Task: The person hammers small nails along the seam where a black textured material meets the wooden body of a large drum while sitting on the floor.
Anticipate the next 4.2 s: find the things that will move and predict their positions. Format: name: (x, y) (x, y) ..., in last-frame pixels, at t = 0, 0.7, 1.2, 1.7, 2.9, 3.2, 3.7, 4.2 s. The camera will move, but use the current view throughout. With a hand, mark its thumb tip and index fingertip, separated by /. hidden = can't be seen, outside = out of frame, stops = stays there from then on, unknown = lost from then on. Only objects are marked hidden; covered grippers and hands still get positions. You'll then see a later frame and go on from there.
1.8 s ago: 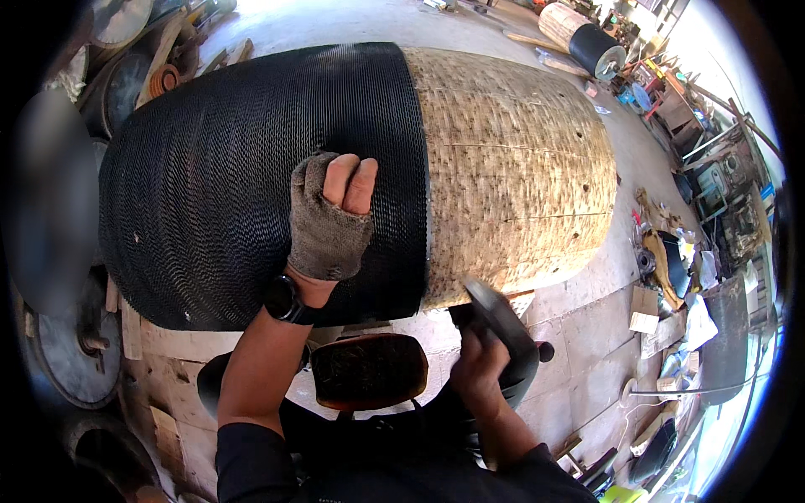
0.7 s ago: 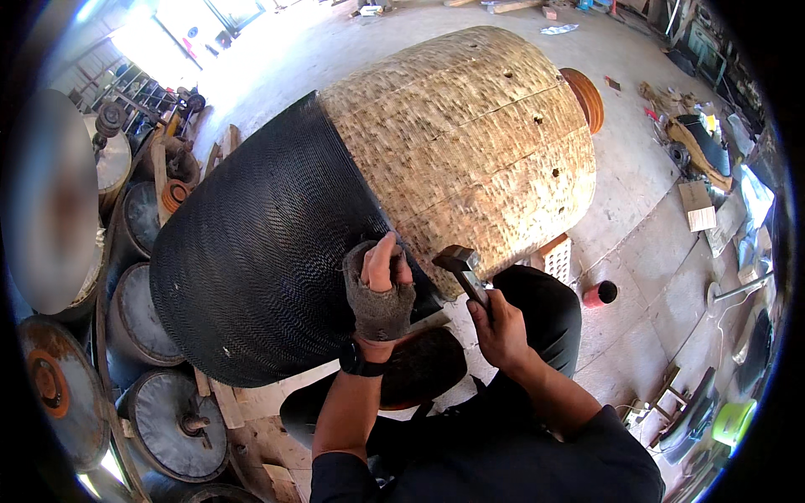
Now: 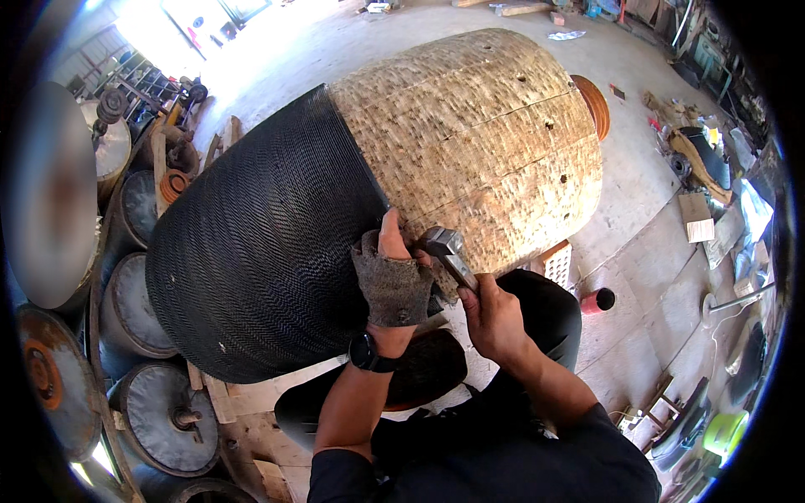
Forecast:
hammer: (455, 263) (501, 277) (467, 259) (543, 295) (470, 258) (471, 273) (467, 290) (472, 291)
large wooden drum half covered in black material: (375, 199) (375, 199) (375, 199) (375, 199) (375, 199) (383, 209) stops
left hand: (415, 254)/(393, 210) (457, 357)/(453, 340) unknown
right hand: (462, 297)/(475, 286) (476, 299)/(481, 292) (472, 295)/(479, 295) (493, 297)/(489, 297) (473, 294)/(481, 286) (477, 300)/(483, 290) (468, 322)/(473, 332) (477, 320)/(486, 322)

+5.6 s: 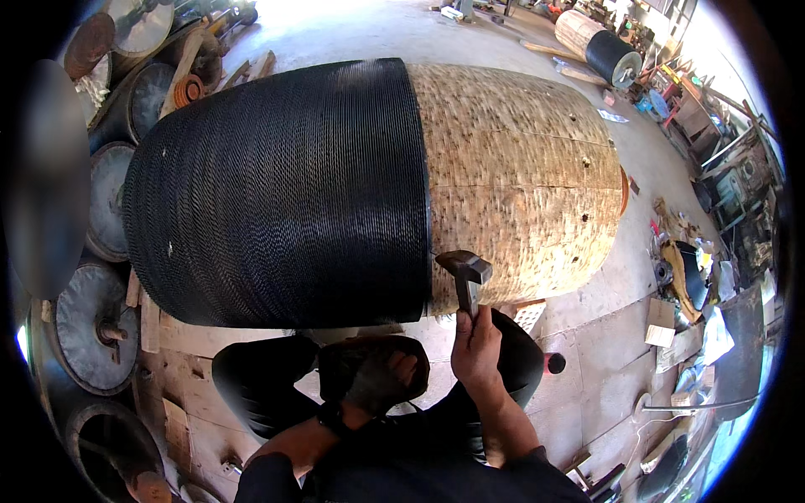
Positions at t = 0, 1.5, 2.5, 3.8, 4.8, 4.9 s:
hammer: (467, 284) (506, 317) (487, 315) (499, 341) (489, 382) (489, 391)
large wooden drum half covered in black material: (381, 192) (381, 192) (381, 192) (392, 219) (372, 221) (372, 221)
left hand: (412, 376)/(411, 361) (415, 371)/(411, 366) (356, 223)/(368, 200) (342, 189)/(355, 172) (421, 306)/(436, 300) (438, 371)/(459, 366)
right hand: (467, 321)/(471, 318) (477, 334)/(475, 326) (467, 326)/(475, 311) (503, 353)/(513, 351) (497, 399)/(510, 390) (498, 411)/(512, 396)

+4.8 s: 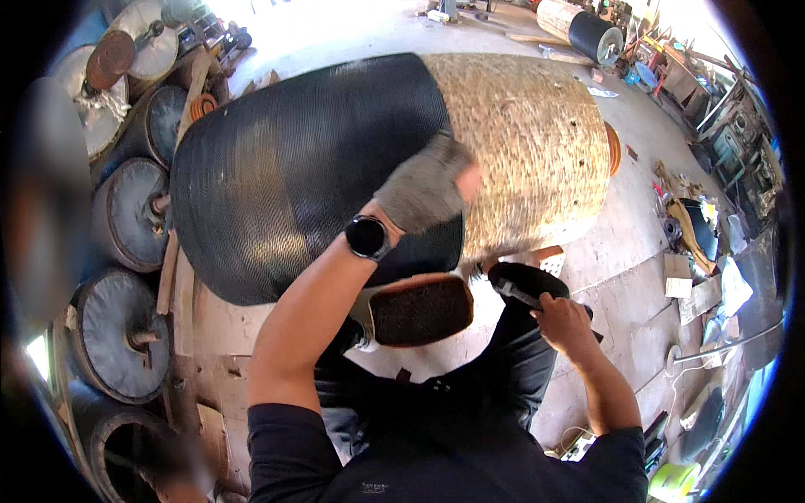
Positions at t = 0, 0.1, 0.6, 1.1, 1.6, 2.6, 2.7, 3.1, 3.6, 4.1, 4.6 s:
hammer: (526, 298) (528, 307) (528, 319) (519, 283) (525, 291) (496, 233) (497, 228) (499, 231) (517, 226) (499, 226) (528, 211)
left hand: (456, 185)/(468, 171) (480, 245)/(498, 231) (470, 289)/(487, 297) (442, 302)/(460, 294) (419, 229)/(436, 208) (455, 206)/(465, 168) (461, 208)/(466, 165) (466, 209)/(459, 161) (466, 224)/(461, 175) (456, 312)/(458, 297) (464, 309)/(463, 295)
right hand: (537, 313)/(547, 304) (541, 326)/(551, 308) (527, 335)/(538, 309) (515, 303)/(522, 304) (520, 315)/(529, 310) (496, 262)/(504, 258) (496, 256)/(505, 253) (501, 252)/(506, 250) (508, 249)/(513, 244) (499, 254)/(503, 257) (523, 240)/(515, 251)

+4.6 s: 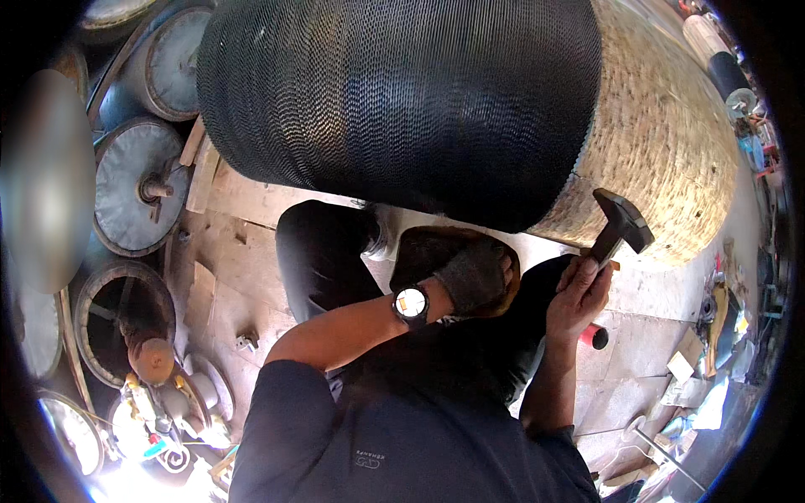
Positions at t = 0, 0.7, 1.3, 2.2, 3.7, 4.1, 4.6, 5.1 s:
hammer: (614, 234) (601, 243) (630, 311) (583, 232) (559, 285) (558, 274) (563, 257) (562, 254)
left hand: (498, 283)/(505, 268) (493, 282)/(497, 269) (544, 87)/(577, 71) (546, 77)/(576, 58) (570, 147)/(587, 133) (535, 224)/(570, 206) (545, 229)/(563, 175) (506, 296)/(524, 272)
right hand: (593, 262)/(578, 263) (584, 262)/(575, 259) (599, 293)/(589, 281) (569, 259)/(575, 260) (543, 309)/(546, 313) (545, 299)/(548, 305) (547, 287)/(557, 290) (548, 291)/(557, 290)

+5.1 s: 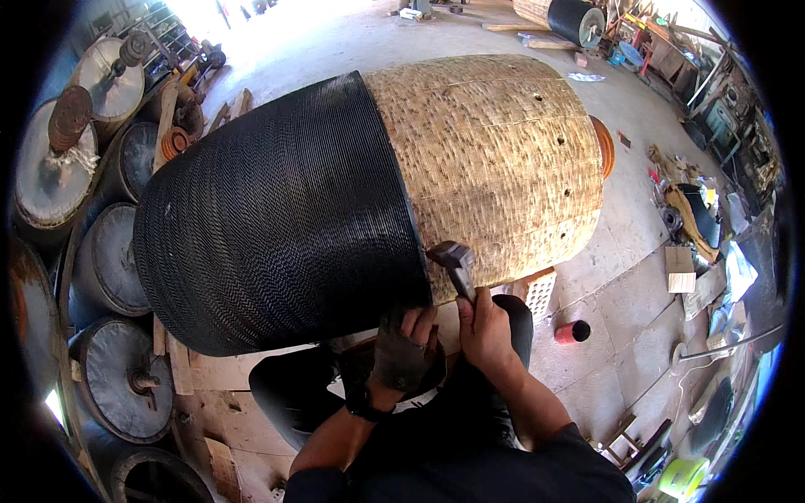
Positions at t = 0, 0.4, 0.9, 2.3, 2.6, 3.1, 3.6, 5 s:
hammer: (458, 273) (460, 274) (521, 313) (520, 333) (469, 293) (472, 317) (467, 310) (469, 304)
large wooden drum half covered in black material: (375, 197) (375, 197) (375, 197) (380, 204) (382, 210) stops
left hand: (433, 335)/(432, 307) (427, 369)/(430, 348) (424, 362)/(421, 344) (345, 199)/(348, 170) (341, 180)/(342, 166) (425, 287)/(426, 266) (422, 296)/(423, 259) (431, 302)/(413, 265)
right hand: (465, 309)/(474, 304) (467, 309)/(472, 303) (489, 322)/(480, 316) (470, 315)/(474, 316) (469, 320)/(475, 325) (475, 343)/(479, 345) (467, 337)/(475, 335) (473, 331)/(479, 329)

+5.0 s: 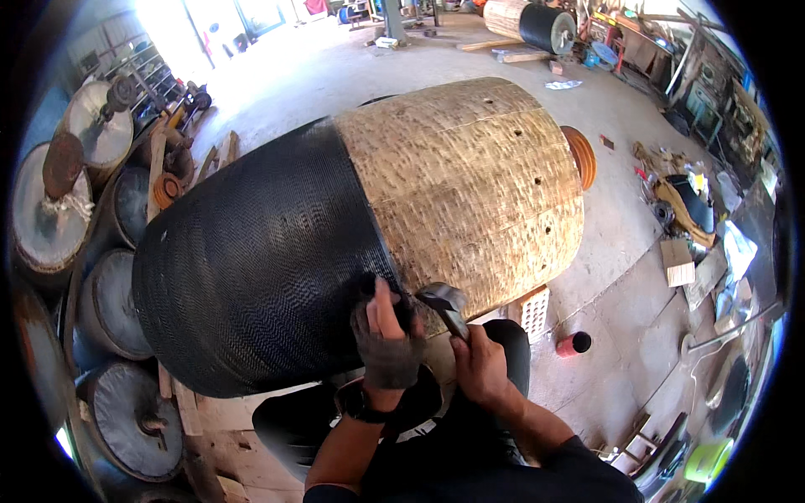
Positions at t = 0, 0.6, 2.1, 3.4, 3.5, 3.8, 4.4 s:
hammer: (449, 313) (448, 310) (452, 312) (449, 306) (448, 309) (461, 320) (466, 336)
large wooden drum half covered in black material: (365, 233) (365, 233) (365, 233) (361, 248) (362, 250) (372, 260) (390, 281)
left hand: (407, 314)/(381, 275) (426, 402)/(424, 387) (407, 381)/(404, 363) (327, 249)/(329, 232) (325, 248)/(328, 231) (321, 241)/(324, 225) (418, 333)/(410, 312)
right hand: (456, 341)/(463, 338) (457, 342)/(461, 341) (458, 341)/(465, 338) (453, 346)/(462, 334) (453, 350)/(462, 335) (458, 355)/(468, 345) (467, 369)/(475, 355)

